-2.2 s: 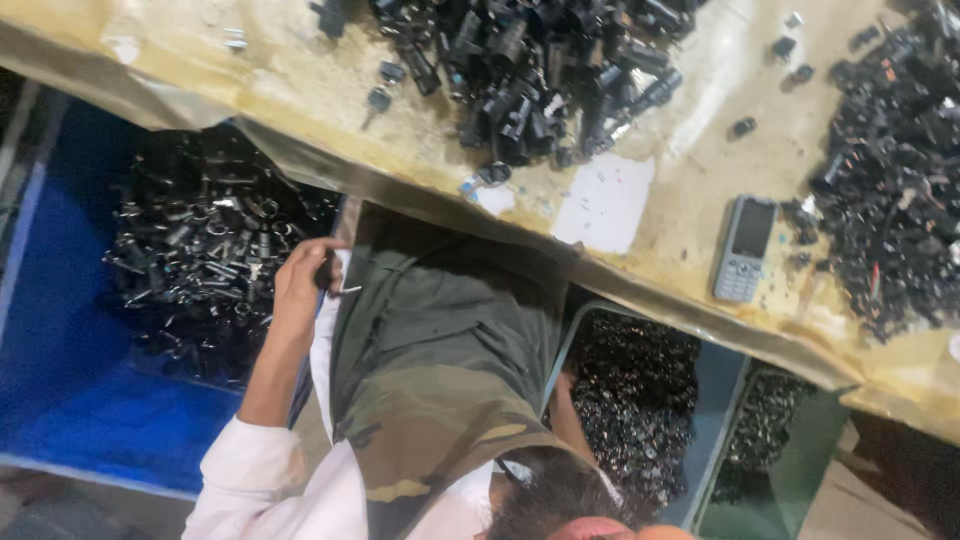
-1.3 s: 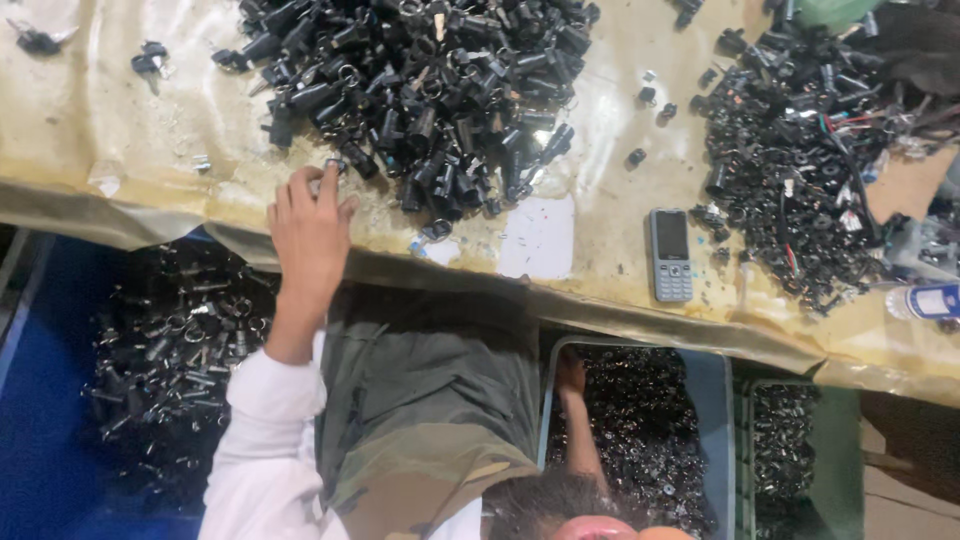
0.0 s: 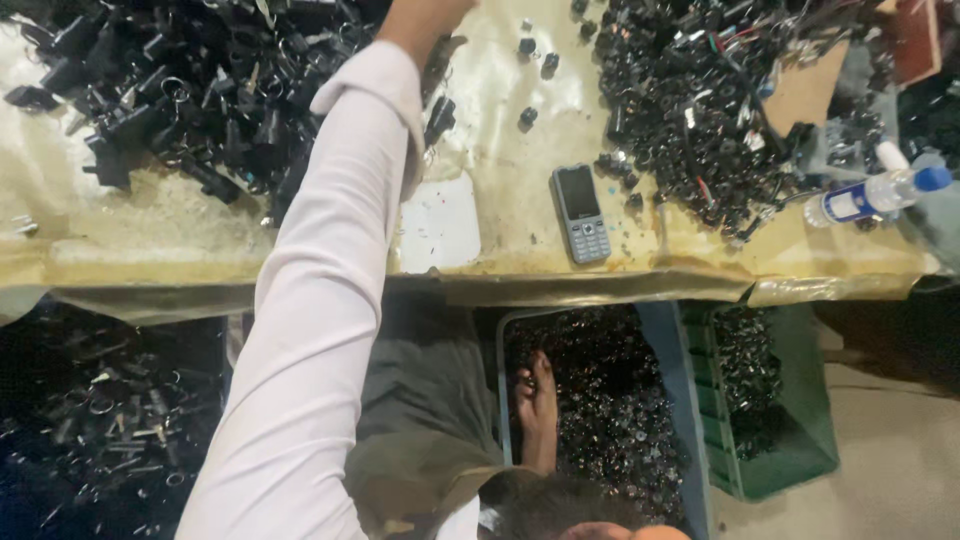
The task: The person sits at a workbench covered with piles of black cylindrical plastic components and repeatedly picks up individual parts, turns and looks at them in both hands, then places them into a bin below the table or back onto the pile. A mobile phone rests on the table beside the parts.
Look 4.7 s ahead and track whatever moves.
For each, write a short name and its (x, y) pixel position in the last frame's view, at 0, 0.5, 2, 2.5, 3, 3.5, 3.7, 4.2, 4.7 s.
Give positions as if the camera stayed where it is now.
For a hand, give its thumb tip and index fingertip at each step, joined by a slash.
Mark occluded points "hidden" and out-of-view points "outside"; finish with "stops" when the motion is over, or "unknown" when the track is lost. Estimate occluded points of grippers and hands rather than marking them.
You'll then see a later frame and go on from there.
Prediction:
black lock cylinder with key: hidden hidden (438, 59) (396, 325) (376, 370) hidden hidden hidden hidden
black lock cylinder with key: hidden hidden hidden hidden (275, 189) (275, 189) (275, 189) (254, 223) (310, 302)
handful of small black switch parts: (531, 375) (523, 362) (435, 369) (451, 342) (420, 362) (418, 349) (462, 375) (414, 374) (424, 364)
right hand: (548, 333)/(538, 320) (529, 339)/(530, 322) (425, 355)/(427, 358) (440, 330)/(445, 336) (400, 363)/(399, 353) (416, 331)/(406, 322) (447, 354)/(436, 347) (423, 357)/(406, 364) (590, 184)/(595, 188)

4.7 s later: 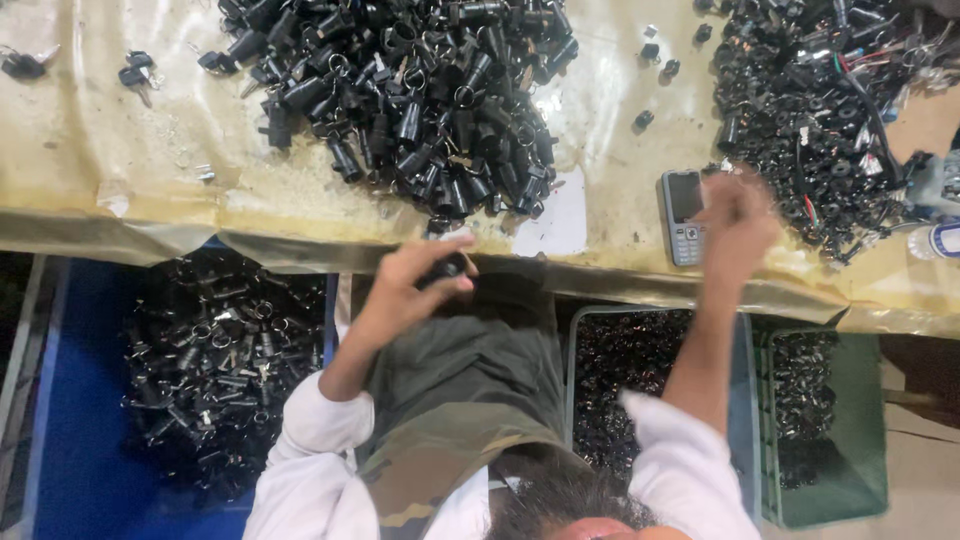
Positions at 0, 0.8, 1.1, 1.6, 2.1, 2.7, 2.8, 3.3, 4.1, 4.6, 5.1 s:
black lock cylinder with key: (444, 270) (474, 293) (474, 328) (462, 340) (315, 347) hidden hidden hidden hidden hidden hidden
black lock cylinder with key: (343, 159) (343, 159) (343, 159) (343, 159) (343, 159) (341, 172) (342, 189) (418, 304) (455, 357) hidden hidden
black lock cylinder with key: (278, 125) (278, 125) (278, 125) (278, 125) (278, 125) (278, 125) (278, 125) (278, 125) (278, 125) (337, 203) (389, 273)
left hand: (463, 286)/(465, 244) (477, 320)/(487, 284) (482, 348)/(488, 303) (469, 360)/(463, 309) (349, 335)/(331, 322) (356, 185)/(332, 158) (348, 207)/(329, 173) (437, 313)/(430, 278) (468, 372)/(464, 330) (297, 338)/(274, 328) unknown
right hand: (695, 190)/(698, 194) (527, 320)/(508, 319) (511, 327)/(509, 325) (483, 338)/(482, 330) (506, 339)/(495, 330) (507, 337)/(487, 344) (513, 343)/(497, 345) (486, 336)/(490, 334) (473, 352)/(470, 350) (504, 352)/(495, 340) (513, 341)/(503, 332)

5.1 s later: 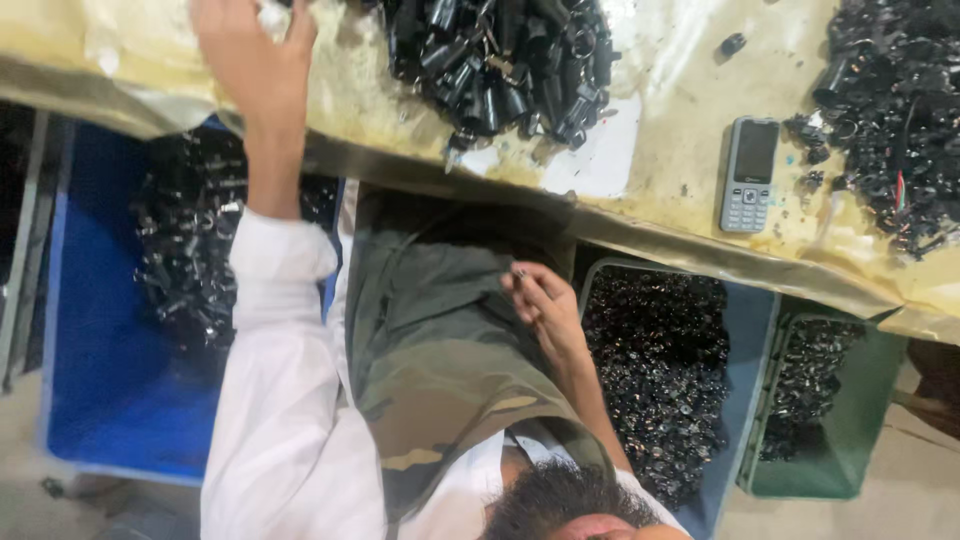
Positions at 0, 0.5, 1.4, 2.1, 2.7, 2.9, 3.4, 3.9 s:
black lock cylinder with key: (399, 188) (439, 262) (376, 244) hidden hidden hidden hidden hidden
black lock cylinder with key: hidden hidden hidden outside (456, 226) (470, 249) (469, 285) hidden
handful of small black switch parts: (521, 283) (513, 291) (496, 261) (520, 269) (534, 261) (519, 252) hidden hidden
right hand: (525, 280)/(516, 269) (508, 286)/(510, 283) (503, 260)/(494, 253) (508, 273)/(505, 252) (518, 255)/(523, 252) (500, 250)/(504, 243) (485, 277)/(483, 278) (599, 288)/(641, 281)

